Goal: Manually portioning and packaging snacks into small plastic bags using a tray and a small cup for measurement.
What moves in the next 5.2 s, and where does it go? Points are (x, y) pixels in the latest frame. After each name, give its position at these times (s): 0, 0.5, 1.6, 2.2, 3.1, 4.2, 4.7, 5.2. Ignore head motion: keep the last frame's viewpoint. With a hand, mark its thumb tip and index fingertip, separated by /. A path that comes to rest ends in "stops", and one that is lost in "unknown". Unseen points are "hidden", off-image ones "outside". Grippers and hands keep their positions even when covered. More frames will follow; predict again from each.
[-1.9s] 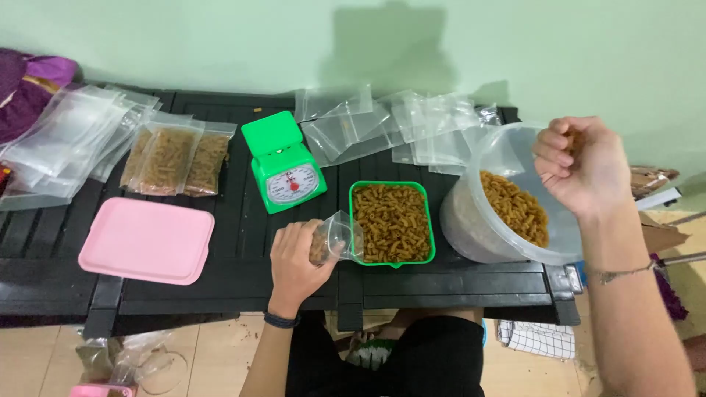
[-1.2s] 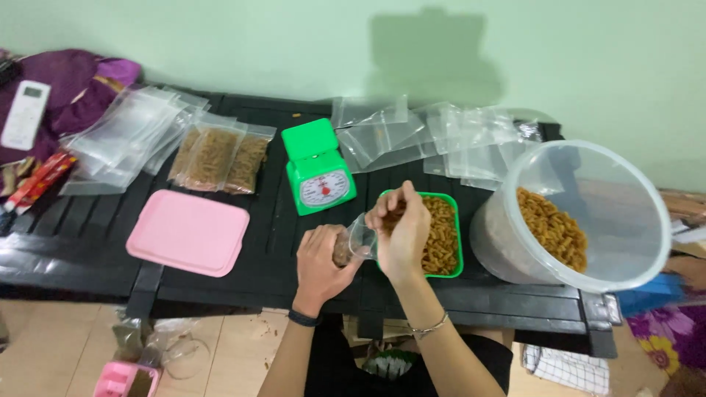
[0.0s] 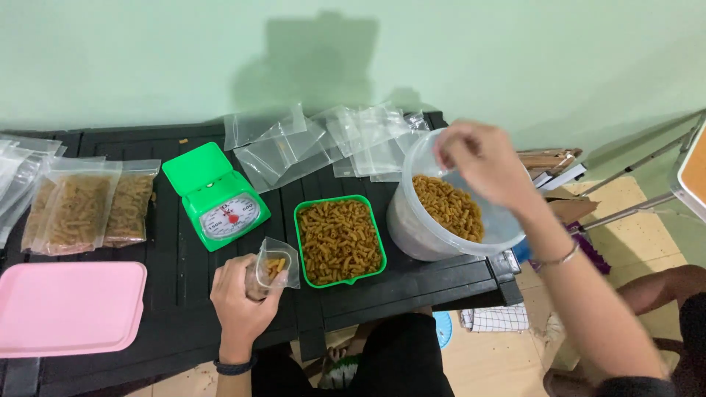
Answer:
right hand: (452, 146)/(441, 167) (416, 220)/(415, 213) (443, 163)/(450, 183) (457, 128)/(468, 139) (310, 203)/(296, 226) (294, 209)/(273, 216) (444, 159)/(433, 171) (418, 210)/(426, 187)

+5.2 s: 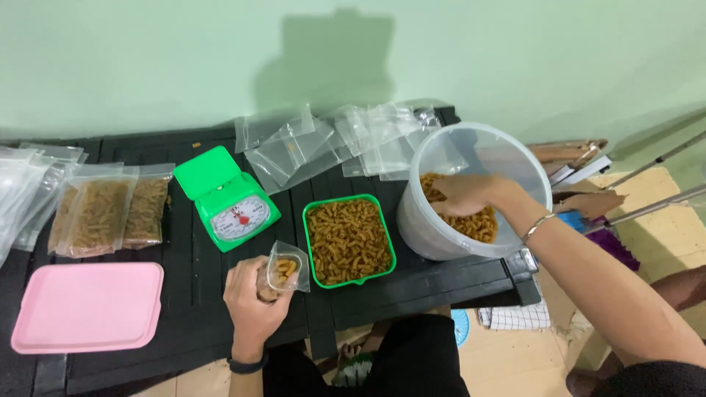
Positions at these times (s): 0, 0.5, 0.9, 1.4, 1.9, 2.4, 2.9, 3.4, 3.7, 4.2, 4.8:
handful of brown spiral snacks: hidden hidden hidden hidden (424, 193) (315, 232) (319, 235) (315, 238) (312, 238) hidden hidden
right hand: (425, 210)/(434, 185) (424, 209)/(441, 206) (428, 212)/(452, 210) (433, 204)/(442, 196) (415, 151)/(425, 182) (317, 199)/(316, 228) (321, 202)/(319, 229) (315, 205)/(314, 233) (314, 205)/(307, 236) (311, 209)/(317, 247) (436, 182)/(442, 186)

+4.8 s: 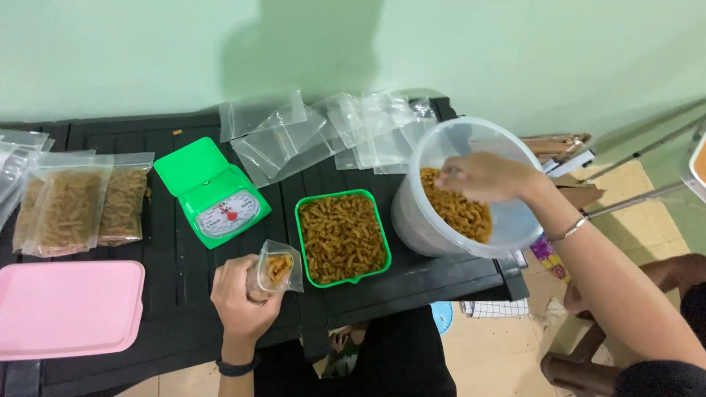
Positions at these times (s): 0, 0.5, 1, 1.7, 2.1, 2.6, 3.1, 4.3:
clear plastic bag with a small cup in its mouth: (275, 271) (268, 272) (271, 272) (254, 258) (238, 271) (268, 267) (266, 268) (277, 262)
handful of brown spiral snacks: hidden hidden hidden (490, 147) (498, 143) (423, 191) (320, 219) (306, 234)
left hand: (286, 275)/(260, 262) (274, 267)/(259, 260) (282, 273)/(257, 266) (275, 265)/(244, 237) (274, 271)/(240, 242) (291, 263)/(266, 244) (292, 259)/(267, 246) (298, 256)/(279, 248)
right hand: (436, 180)/(440, 184) (424, 223)/(417, 176) (447, 185)/(451, 184) (476, 137)/(490, 146) (486, 116)/(489, 142) (426, 141)/(427, 168) (325, 184)/(319, 217) (310, 195)/(304, 232)

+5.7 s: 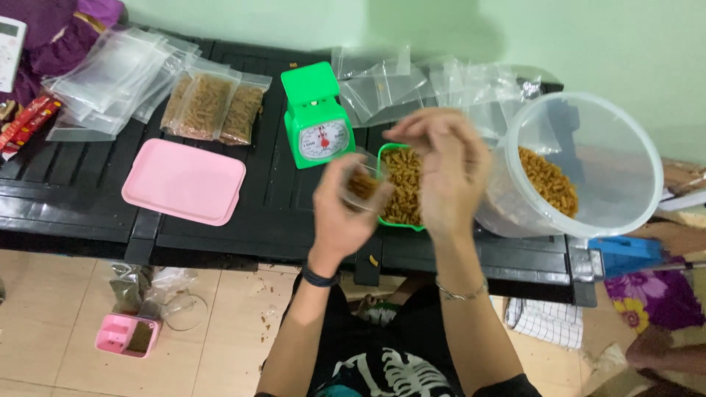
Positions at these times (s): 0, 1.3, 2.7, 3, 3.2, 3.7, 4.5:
clear plastic bag with a small cup in its mouth: (362, 184) (360, 215) (362, 216) (361, 214) (360, 215) (363, 214) (374, 200)
left hand: (392, 185)/(367, 158) (375, 223)/(357, 193) (377, 215)/(356, 191) (375, 212)/(353, 189) (375, 213)/(352, 190) (379, 239)/(356, 187) (380, 210)/(365, 181)
right hand: (441, 120)/(411, 136) (558, 147)/(544, 146) unknown

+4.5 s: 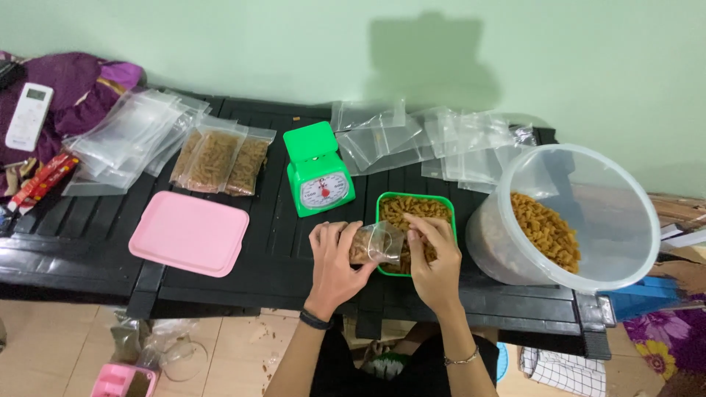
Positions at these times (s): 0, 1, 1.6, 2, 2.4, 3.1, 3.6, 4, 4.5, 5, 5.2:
clear plastic bag with a small cup in its mouth: (373, 245) (383, 217) (358, 224) (350, 226) (344, 223) (323, 233) (324, 238) (321, 239) (311, 243) (314, 244) (316, 246)
left hand: (379, 254)/(363, 225) (366, 229)/(381, 209) (373, 229)/(355, 208) (374, 237)/(348, 206) (369, 232)/(342, 204) (347, 237)/(322, 213) (346, 238)/(320, 215) (343, 239)/(319, 218) (338, 243)/(311, 223) stops
right hand: (414, 228)/(404, 216) (435, 226)/(424, 206) (400, 238)/(404, 211) (405, 221)/(414, 226) (435, 186)/(429, 204) (582, 189)/(571, 215) (548, 196)/(545, 196) (603, 176)/(606, 184) (491, 264)/(477, 243) (468, 271)/(454, 223) (466, 266)/(452, 239)

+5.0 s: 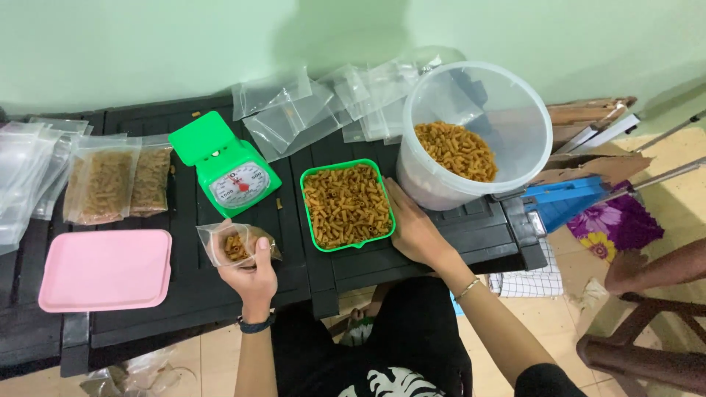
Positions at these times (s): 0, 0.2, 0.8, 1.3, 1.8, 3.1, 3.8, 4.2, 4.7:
right hand: (403, 225)/(377, 183) (399, 221)/(380, 199) (413, 230)/(400, 217) (456, 180)/(458, 140) (491, 248)/(495, 229) (410, 236)/(413, 242) (411, 236)/(415, 245) (410, 243)/(408, 249) (496, 228)/(472, 225)

